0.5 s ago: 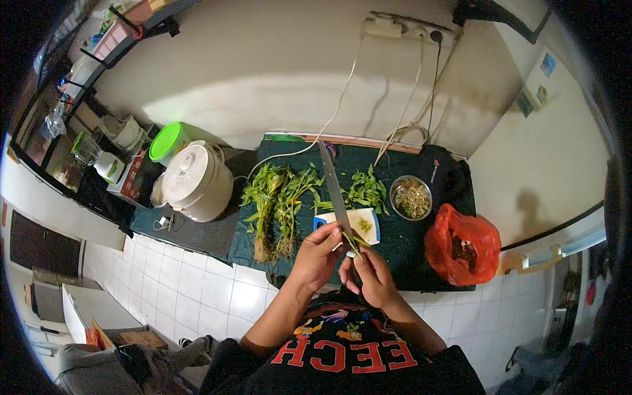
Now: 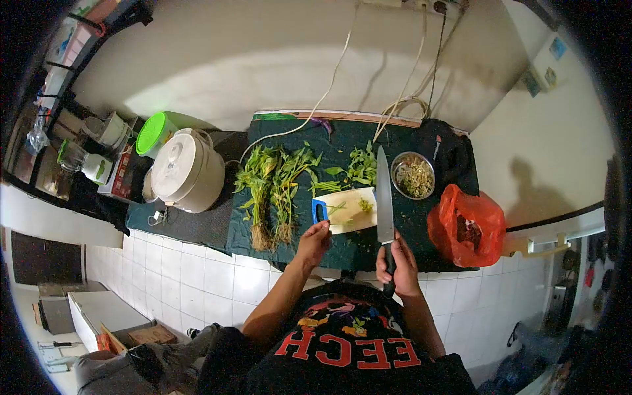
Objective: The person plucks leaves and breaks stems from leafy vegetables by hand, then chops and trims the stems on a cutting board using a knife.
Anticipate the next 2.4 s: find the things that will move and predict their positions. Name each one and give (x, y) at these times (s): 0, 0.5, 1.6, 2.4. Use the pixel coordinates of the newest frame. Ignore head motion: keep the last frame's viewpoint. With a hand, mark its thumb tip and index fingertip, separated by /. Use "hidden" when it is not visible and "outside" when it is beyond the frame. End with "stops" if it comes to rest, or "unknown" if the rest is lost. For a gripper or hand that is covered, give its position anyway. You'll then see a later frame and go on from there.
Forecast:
large kitchen knife with black handle: (385, 215) (391, 229) (384, 237) (398, 172)
thin green vegetable stem: (334, 211) (335, 209) (355, 204) (368, 220)
left hand: (327, 226)/(329, 224) (327, 217)/(326, 213) (347, 216)/(348, 211) (363, 231)/(371, 221)
right hand: (397, 240)/(386, 224) (396, 254)/(392, 241) (380, 258)/(381, 248) (373, 228)/(385, 194)

